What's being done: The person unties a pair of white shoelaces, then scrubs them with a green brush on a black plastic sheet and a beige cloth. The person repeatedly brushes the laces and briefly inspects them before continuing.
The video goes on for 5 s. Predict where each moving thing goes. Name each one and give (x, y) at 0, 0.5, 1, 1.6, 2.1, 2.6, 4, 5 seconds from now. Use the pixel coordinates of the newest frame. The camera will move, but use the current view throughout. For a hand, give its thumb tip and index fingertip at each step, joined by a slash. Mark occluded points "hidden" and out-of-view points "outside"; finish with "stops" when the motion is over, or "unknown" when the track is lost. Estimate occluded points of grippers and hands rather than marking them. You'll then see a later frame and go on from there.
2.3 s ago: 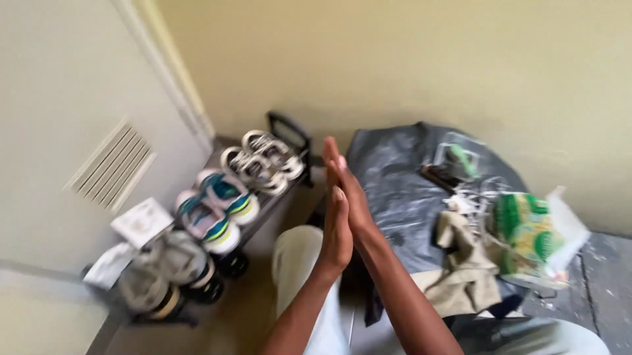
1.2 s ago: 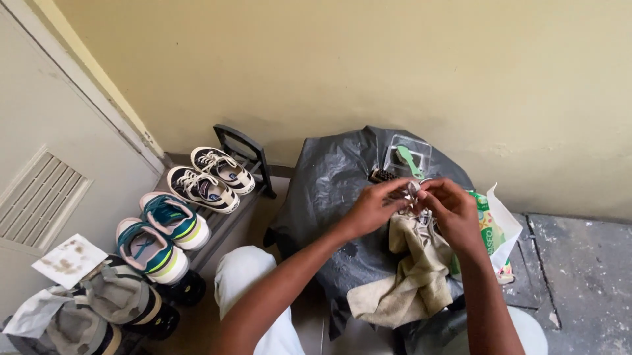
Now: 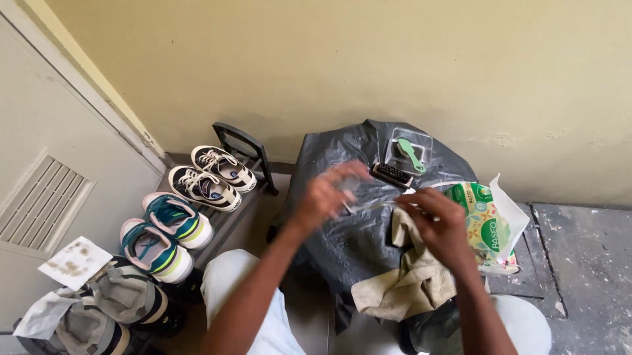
white shoelace: (380, 200) (339, 165) (358, 169) (365, 200) (379, 203) (368, 199) (371, 217) (376, 213)
left hand: (357, 199)/(364, 174) (292, 146)/(295, 144) (225, 139)/(230, 144) (365, 196)/(368, 180) (385, 210)/(390, 195) (355, 188)/(353, 182) (370, 198)/(377, 196) (377, 200)/(378, 189)
right hand: (400, 206)/(395, 202) (428, 206)/(424, 200) (495, 202)/(492, 199) (419, 202)/(418, 196) (422, 197)/(421, 191) (414, 209)/(415, 199) (383, 221)/(387, 194) (383, 217)/(385, 208)

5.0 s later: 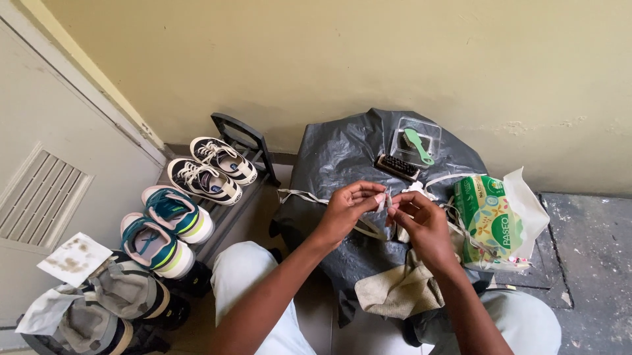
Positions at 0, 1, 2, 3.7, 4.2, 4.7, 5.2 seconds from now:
white shoelace: (381, 212) (380, 212) (382, 211) (369, 162) (352, 214) (377, 224) (373, 224)
left hand: (382, 196)/(383, 184) (381, 194)/(384, 187) (393, 209)/(391, 188) outside (344, 88)/(339, 83) (358, 124)/(353, 116) (389, 185)/(389, 173)
right hand: (388, 214)/(391, 204) (384, 206)/(384, 203) (374, 214)/(376, 226) (410, 323)/(399, 334) unknown

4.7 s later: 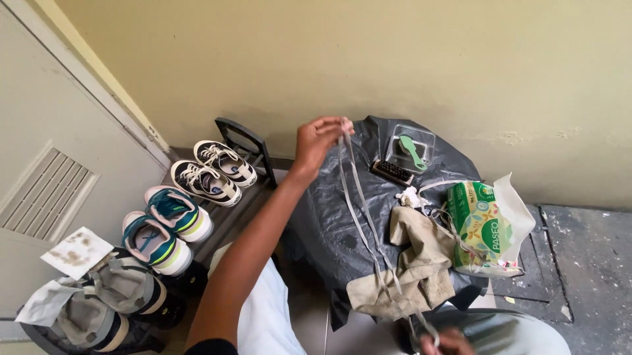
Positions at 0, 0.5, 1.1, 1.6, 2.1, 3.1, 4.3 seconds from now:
white shoelace: (367, 222) (360, 218) (348, 213) (348, 214) (347, 185) (344, 200) (339, 185)
left hand: (348, 125)/(344, 118) (375, 181)/(375, 170) (363, 179)/(364, 172) (363, 175)/(364, 168) (361, 149)/(358, 142) (354, 153)/(355, 149) (365, 258)/(365, 227)
right hand: (436, 334)/(432, 352) (381, 194)/(381, 195) (371, 178)/(373, 172) (368, 172)/(369, 170) (334, 207)/(337, 196) (339, 237)/(328, 247) (427, 155)/(432, 146)

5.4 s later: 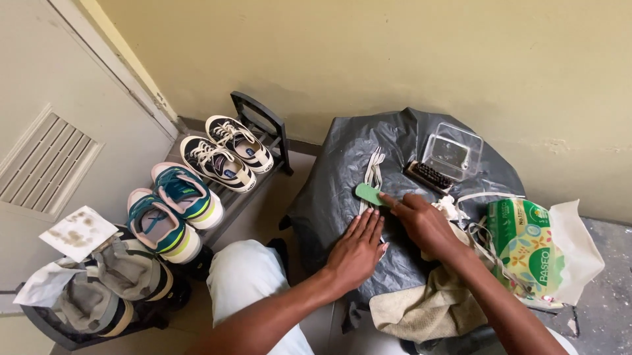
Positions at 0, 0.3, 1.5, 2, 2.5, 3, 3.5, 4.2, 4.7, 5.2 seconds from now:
white shoelace: (372, 182) (372, 185) (381, 192) (376, 199) (363, 224) (362, 224) (364, 221) (363, 224) (357, 220) (356, 224)
green brush: (375, 196) (379, 174) (431, 180) (419, 182) (385, 203) (385, 190) (405, 177) (377, 193) (391, 186) (393, 188)
left hand: (388, 245)/(383, 218) (385, 244)/(382, 217) (391, 217)/(375, 190) (375, 204)/(373, 193) (364, 224)/(359, 217) (364, 227)/(366, 226) (363, 229)/(366, 228) (362, 229)/(365, 228) (355, 225)/(359, 223) (353, 230)/(358, 228)
right hand: (396, 213)/(386, 200) (397, 188)/(388, 169) (452, 196)/(441, 185) (436, 202)/(430, 193) (397, 223)/(392, 204) (399, 209)/(392, 201) (416, 199)/(411, 186) (396, 221)/(385, 209) (406, 216)/(399, 198) (407, 214)/(401, 196)

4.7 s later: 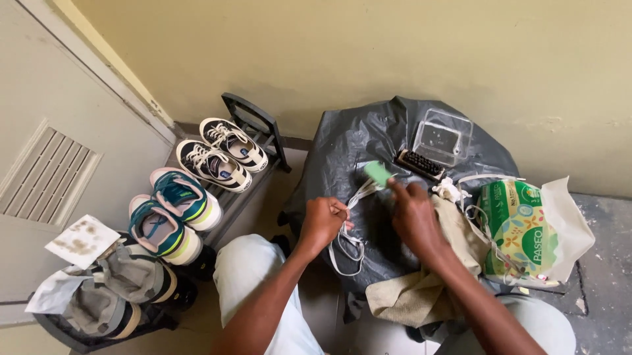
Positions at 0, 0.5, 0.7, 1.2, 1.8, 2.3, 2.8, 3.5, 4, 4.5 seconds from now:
white shoelace: (349, 212) (347, 216) (344, 224) (344, 220) (345, 225) (346, 222) (347, 219) (352, 222) stops
green brush: (380, 176) (383, 178) (356, 201) (368, 187) (356, 198) (362, 190) (372, 186) (363, 208) (371, 200) (362, 208)
left hand: (347, 216)/(351, 214) (345, 222)/(350, 219) (344, 220)/(348, 218) (344, 220)/(346, 220) (343, 220)/(345, 221) (344, 221)/(347, 222) (345, 220)/(347, 222) (344, 216)/(342, 230) (350, 220)/(350, 223) (350, 219)/(350, 222)
right hand: (396, 204)/(388, 187) (398, 202)/(390, 186) (375, 227)/(363, 212) (384, 218)/(373, 199) (377, 222)/(363, 210) (381, 218)/(369, 200) (387, 219)/(379, 199) (390, 239)/(374, 212) (387, 230)/(376, 210) (381, 237)/(369, 217)

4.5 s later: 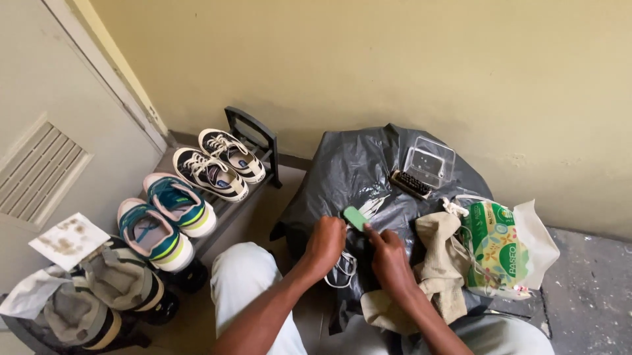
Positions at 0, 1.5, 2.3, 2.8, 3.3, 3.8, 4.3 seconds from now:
green brush: (357, 220) (444, 153) (445, 169) (443, 165) (374, 214) (376, 204) (384, 200)
right hand: (375, 248)/(365, 228) (453, 173)/(447, 163) (452, 183)/(450, 176) (449, 184)/(446, 177) (386, 240)/(377, 221) (388, 232)/(381, 216) (397, 227)/(389, 208)

